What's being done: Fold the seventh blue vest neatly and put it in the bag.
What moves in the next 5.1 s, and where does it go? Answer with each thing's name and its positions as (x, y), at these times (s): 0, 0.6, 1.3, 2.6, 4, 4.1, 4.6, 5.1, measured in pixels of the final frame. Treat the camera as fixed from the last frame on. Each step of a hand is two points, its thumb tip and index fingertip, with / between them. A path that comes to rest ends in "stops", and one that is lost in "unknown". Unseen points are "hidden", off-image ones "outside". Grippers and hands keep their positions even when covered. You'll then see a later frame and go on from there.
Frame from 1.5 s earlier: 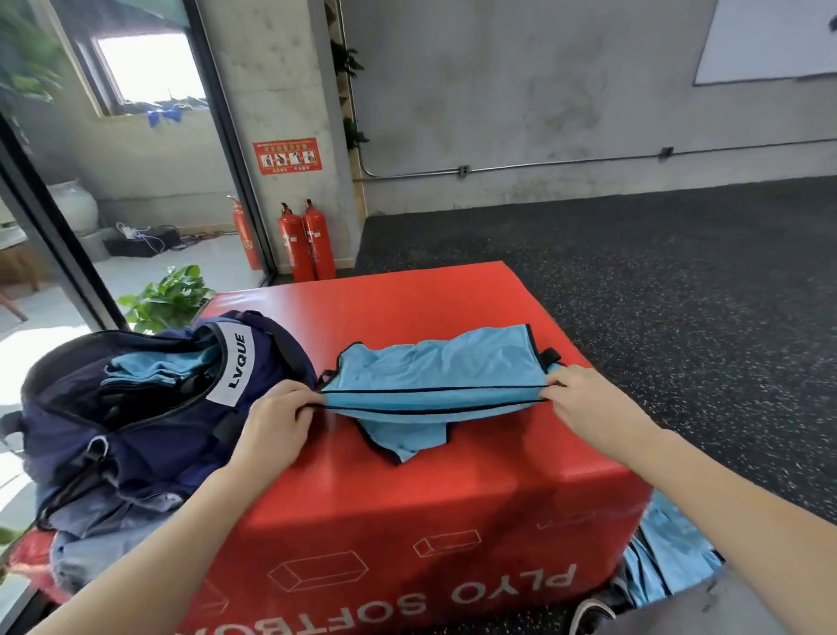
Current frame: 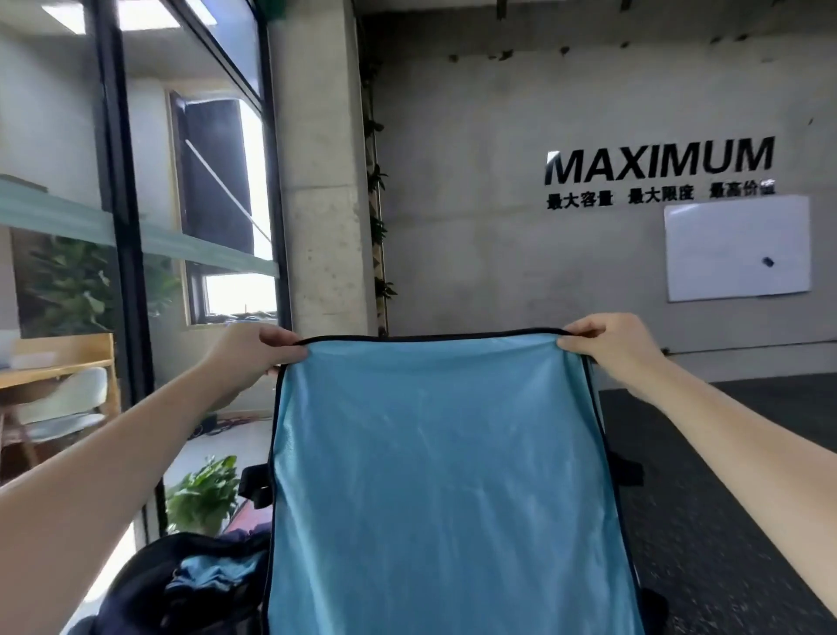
light blue vest with black trim: (442, 484) (449, 584) (432, 419) outside outside outside outside outside
left hand: (309, 355)/(308, 346) (352, 497)/(360, 485) (363, 341)/(357, 344) (366, 606)/(365, 614) (373, 614)/(364, 626) (378, 588)/(372, 601) (377, 591)/(374, 598) (376, 578)/(371, 572)
right hand: (556, 344)/(558, 337) (542, 489)/(535, 482) (508, 346)/(511, 344) (607, 590)/(598, 589) (550, 586)/(553, 588) (546, 560)/(545, 558) (550, 578)/(552, 575) (549, 577)/(558, 568)

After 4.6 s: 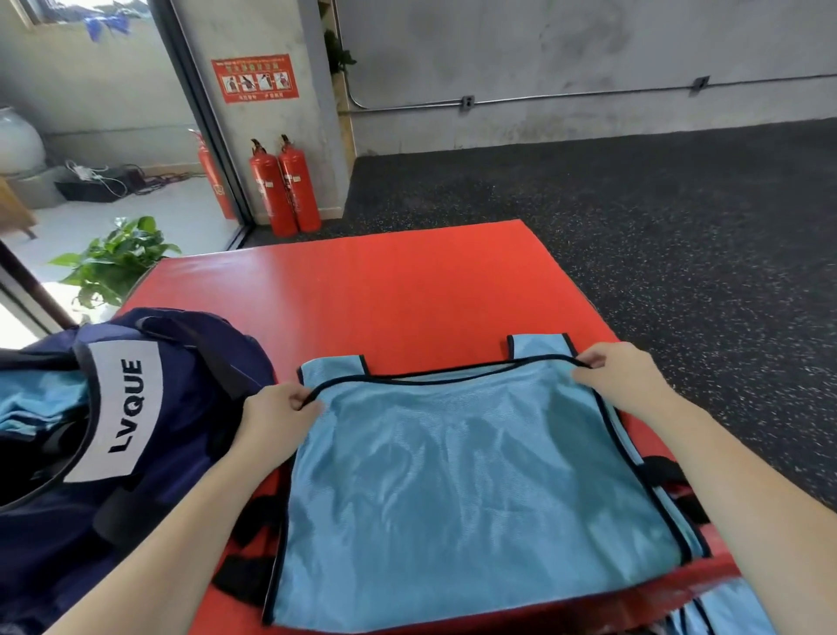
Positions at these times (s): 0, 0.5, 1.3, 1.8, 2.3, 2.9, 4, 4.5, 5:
light blue vest with black trim: (468, 487) (464, 474) (461, 454) (458, 454) (462, 457) (475, 434) (446, 443) (421, 455) (441, 470)
left hand: (320, 399)/(316, 411) (318, 383)/(312, 374) (374, 402)/(366, 377) (384, 499)/(363, 453) (362, 542)/(339, 510) (393, 506)/(348, 472) (301, 526)/(321, 492) (375, 598)/(361, 545) outside/(360, 577)
right hand: (570, 373)/(573, 369) (566, 371)/(578, 357) (527, 369)/(535, 354) (543, 481)/(545, 424) (575, 502)/(570, 471) (612, 538)/(585, 506) (349, 563)/(365, 566) (512, 554)/(520, 534) (571, 596)/(556, 551)

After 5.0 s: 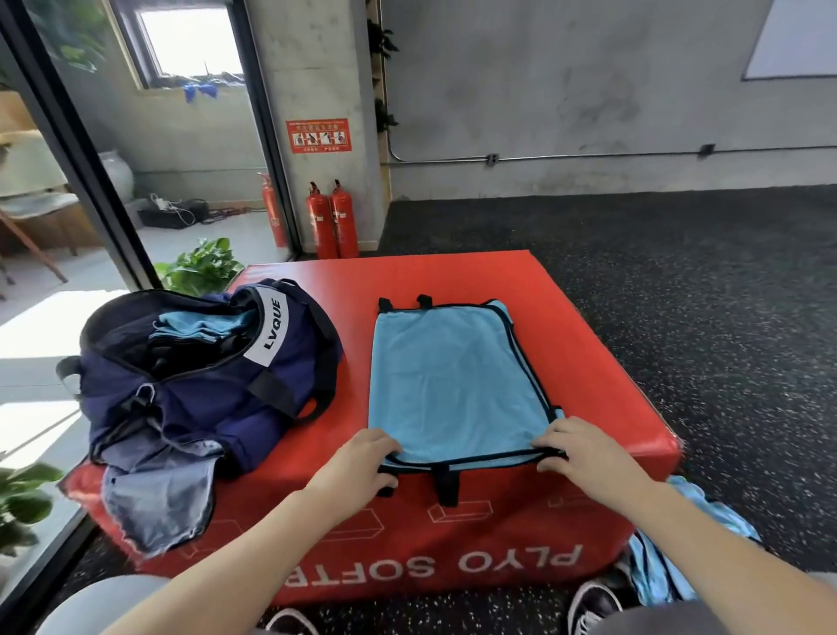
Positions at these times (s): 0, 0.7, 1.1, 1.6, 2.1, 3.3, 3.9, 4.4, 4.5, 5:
light blue vest with black trim: (455, 385) (461, 425) (451, 408) (447, 407) (435, 406) (449, 408) (441, 412) (439, 388) stops
left hand: (395, 480)/(399, 449) (382, 404)/(380, 410) (374, 363)/(370, 375) (376, 359)/(377, 359) (386, 359)/(369, 346) (392, 350)/(390, 359) (415, 341)/(413, 344) (485, 358)/(481, 345) (478, 364)/(475, 348) (417, 440)/(418, 423)
right hand: (535, 465)/(528, 444) (534, 400)/(531, 407) (508, 351)/(505, 357) (485, 347)/(485, 350) (437, 353)/(440, 345) (479, 352)/(474, 351) (482, 380)/(491, 381) (489, 407)/(505, 406) (492, 406)/(500, 398) (468, 463)/(466, 424)

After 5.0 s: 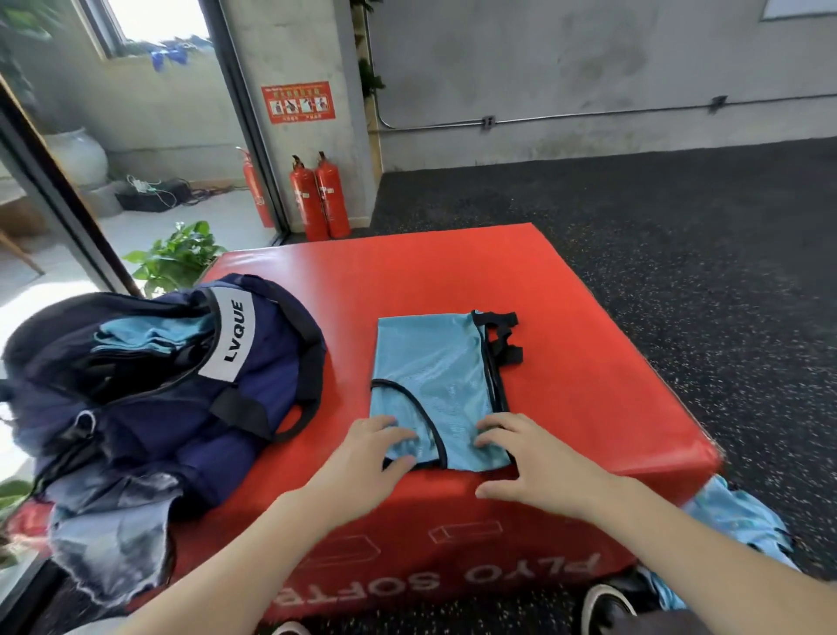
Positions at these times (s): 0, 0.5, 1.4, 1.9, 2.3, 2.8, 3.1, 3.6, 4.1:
light blue vest with black trim: (437, 390) (440, 416) (455, 408) (457, 408) (453, 405) (448, 404) (463, 396) (452, 367) (452, 367)
left hand: (414, 459)/(414, 436) (390, 493)/(410, 482) (395, 362)/(396, 388) (396, 390)/(389, 363) (386, 372)/(383, 363) (403, 379)/(411, 373) (411, 391)/(421, 385) (435, 417)/(437, 408) (446, 422)/(440, 406)
right hand: (474, 489)/(470, 437) (511, 491)/(504, 478) (486, 357)/(499, 372) (478, 360)/(494, 373) (481, 356)/(497, 369) (450, 391)/(457, 387) (458, 403)/(493, 421) (451, 425)/(459, 408) (459, 412)/(462, 412)

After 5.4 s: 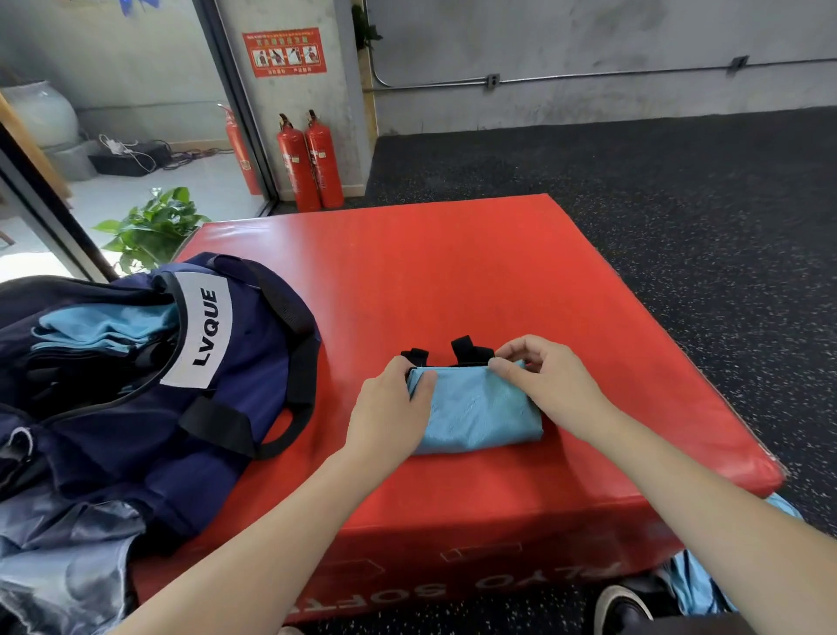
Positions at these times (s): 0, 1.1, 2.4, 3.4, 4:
light blue vest with black trim: (473, 406) (449, 382) (432, 383) outside (79, 304)
left hand: (425, 370)/(414, 388) (439, 391)/(436, 413) (404, 393)/(408, 370) outside (8, 321)/outside
right hand: (491, 362)/(497, 361) (487, 377)/(506, 371) (473, 338)/(494, 341) (44, 366)/(23, 338) (139, 311)/(135, 292)

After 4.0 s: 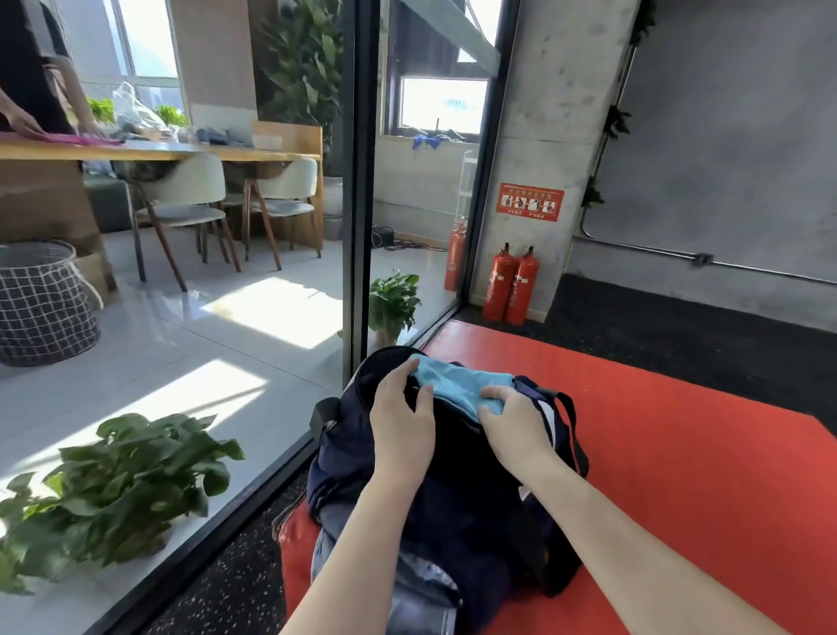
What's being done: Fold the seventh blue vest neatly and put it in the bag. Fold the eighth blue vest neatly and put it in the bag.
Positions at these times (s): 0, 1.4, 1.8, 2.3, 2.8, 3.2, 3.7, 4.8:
light blue vest with black trim: (460, 389) (475, 399) (499, 415) (539, 441) (539, 441) hidden hidden hidden
left hand: (426, 386)/(417, 359) (447, 373)/(390, 365) (456, 337)/(400, 318) (556, 448)/(494, 379) outside outside outside outside
right hand: (487, 408)/(480, 389) (509, 384)/(543, 381) (525, 347)/(554, 344) (622, 471)/(613, 449) outside outside outside outside

